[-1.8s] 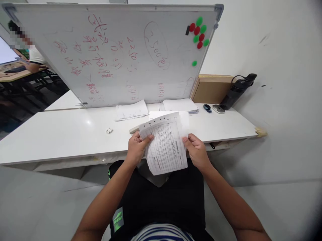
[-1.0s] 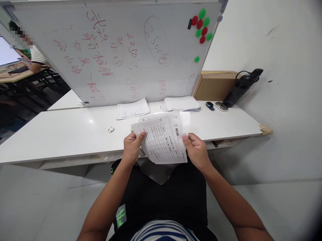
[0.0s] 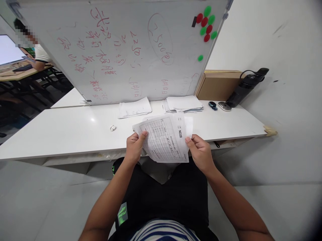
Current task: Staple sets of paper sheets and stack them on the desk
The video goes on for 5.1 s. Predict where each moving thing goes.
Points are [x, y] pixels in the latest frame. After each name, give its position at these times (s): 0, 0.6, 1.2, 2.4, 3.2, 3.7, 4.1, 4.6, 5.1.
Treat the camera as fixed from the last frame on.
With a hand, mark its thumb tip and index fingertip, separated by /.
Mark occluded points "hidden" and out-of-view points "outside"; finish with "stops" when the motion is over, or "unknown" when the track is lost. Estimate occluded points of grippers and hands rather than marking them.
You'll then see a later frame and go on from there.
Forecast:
set of printed forms: [164, 139] [166, 152] [169, 144] [168, 136] [165, 121] [163, 115] [164, 116] stops
white sheet with small print: hidden hidden [194, 136] [184, 102] stops
left hand: [146, 132]/[146, 135] [148, 133]/[149, 131] [149, 134]/[149, 135] [160, 122]/[157, 127] [159, 115]/[154, 107] [157, 111]/[154, 106] [156, 111]/[152, 104] [158, 122]/[159, 120] [158, 122]/[157, 118]
right hand: [187, 138]/[184, 143] [184, 140]/[179, 141] [198, 130]/[198, 136] [183, 115]/[186, 109] [177, 121]/[179, 118] [173, 122]/[177, 114] [176, 121]/[175, 119] [171, 124]/[172, 120] [171, 122]/[170, 119]

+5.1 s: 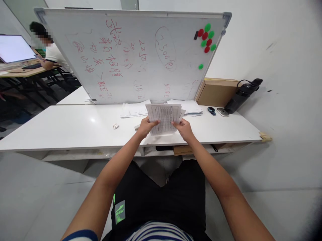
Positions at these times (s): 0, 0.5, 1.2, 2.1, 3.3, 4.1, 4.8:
set of printed forms: [164, 118] [165, 120] [164, 120] [158, 117] [173, 150] [168, 152] [166, 151]
beige stapler: [138, 127] [138, 127] [138, 127] [138, 127] [150, 130] [154, 129] [154, 130]
left hand: [160, 121]/[158, 118] [161, 120]/[161, 117] [160, 120]/[160, 117] [157, 120]/[153, 115] [152, 134]/[154, 128] [160, 123]/[159, 124] [161, 124]/[158, 124]
right hand: [172, 122]/[171, 120] [172, 121]/[172, 117] [171, 125]/[169, 123] [178, 132]/[183, 125] [184, 155]/[181, 153] [179, 156]/[176, 154] [176, 155]/[174, 154]

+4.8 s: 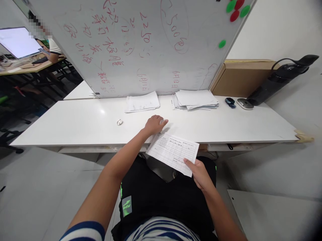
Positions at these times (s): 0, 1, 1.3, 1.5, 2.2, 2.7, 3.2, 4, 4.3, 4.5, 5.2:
set of printed forms: [173, 152] [172, 152] [172, 152] [172, 152] [172, 152] [172, 151] [172, 150] [170, 151] [173, 152] [182, 150] [199, 137]
left hand: [168, 121]/[165, 121] [168, 120]/[164, 121] [168, 121]/[164, 121] [168, 121]/[164, 121] [168, 121]/[164, 121] [168, 124]/[165, 121] [169, 124]/[166, 121] [168, 119]/[165, 119] [150, 119]/[151, 117] [152, 131]/[152, 125] [153, 130]/[151, 124]
right hand: [185, 158]/[182, 155] [184, 158]/[181, 156] [183, 157]/[180, 155] [183, 158]/[181, 156] [182, 158]/[180, 155] [183, 158]/[181, 155] [183, 157]/[181, 154] [182, 158]/[181, 155] [186, 159]/[184, 156] [195, 159]/[194, 156] [210, 148]/[208, 145]

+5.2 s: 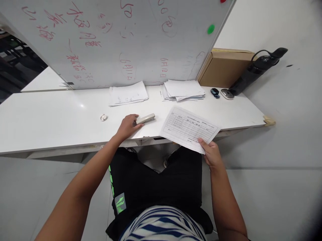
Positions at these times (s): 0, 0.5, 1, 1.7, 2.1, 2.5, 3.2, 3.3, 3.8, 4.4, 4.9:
set of printed forms: [190, 129] [182, 133] [180, 133] [152, 108] [133, 87] [127, 94] stops
white sheet with small print: [184, 88] [184, 88] [184, 88] [184, 88] [184, 88] [184, 88] [184, 88] [184, 88] [185, 77] [180, 120] [177, 127]
left hand: [142, 124]/[140, 118] [142, 125]/[139, 121] [142, 125]/[139, 118] [142, 125]/[139, 121] [141, 124]/[139, 120] [141, 124]/[139, 120] [141, 123]/[139, 119] [141, 123]/[139, 119] [140, 123]/[139, 118] [158, 119]/[166, 119] [165, 121]/[165, 125]
right hand: [199, 138]/[197, 135] [196, 141]/[193, 137] [192, 140]/[191, 136] [166, 114]/[165, 112] [141, 90]/[142, 88] [136, 94]/[137, 93] [171, 98]/[175, 92] [171, 99]/[175, 95] [195, 77]/[190, 82] [202, 124]/[202, 123] [184, 98]/[183, 91]

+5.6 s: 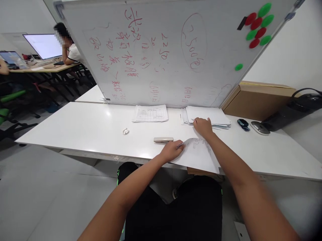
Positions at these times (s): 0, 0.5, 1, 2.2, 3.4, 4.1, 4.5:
white sheet with small print: [196, 154] [196, 154] [195, 153] [196, 150] [199, 144] [192, 150] [190, 152]
white sheets with perforated edge: [208, 116] [206, 115] [204, 116] hidden [201, 162] [205, 156] [204, 160]
left hand: [183, 146]/[182, 149] [184, 146]/[182, 149] [183, 146]/[181, 148] [180, 140]/[181, 141] [186, 147]/[182, 141] [186, 145]/[182, 144] [187, 145]/[182, 144]
right hand: [195, 121]/[195, 123] [198, 120]/[197, 123] [209, 113]/[207, 113] unknown

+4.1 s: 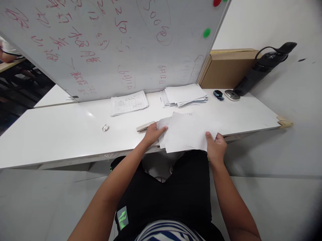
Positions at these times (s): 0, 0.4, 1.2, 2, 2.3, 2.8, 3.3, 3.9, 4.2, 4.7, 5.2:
white sheet with small print: [174, 131] [172, 133] [171, 133] [169, 134] [176, 136] [179, 136] [179, 137] [179, 137] [178, 137] [183, 152] [167, 121]
white sheets with perforated edge: [186, 133] [186, 137] [184, 138] [185, 138] [185, 139] [182, 135] [179, 137] [179, 137] [178, 137] [183, 152] [167, 121]
blank white sheet: hidden hidden hidden hidden hidden [190, 127] [191, 92] [184, 93] stops
left hand: [167, 127]/[165, 128] [167, 127]/[164, 128] [163, 124]/[165, 131] [164, 127]/[163, 130] [163, 125]/[163, 130] [163, 125]/[163, 130] [164, 124]/[161, 132] [165, 124]/[160, 132] [165, 124]/[161, 132] [168, 134]/[164, 142] [146, 133]/[149, 125]
right hand: [207, 133]/[208, 132] [201, 140]/[204, 137] [200, 141]/[201, 139] [200, 142]/[200, 140] [202, 142]/[203, 140] [208, 134]/[205, 140] [210, 85]/[208, 92] [193, 86]/[202, 78] [200, 120]/[206, 111] [197, 159]/[195, 155] [175, 129]/[180, 119]

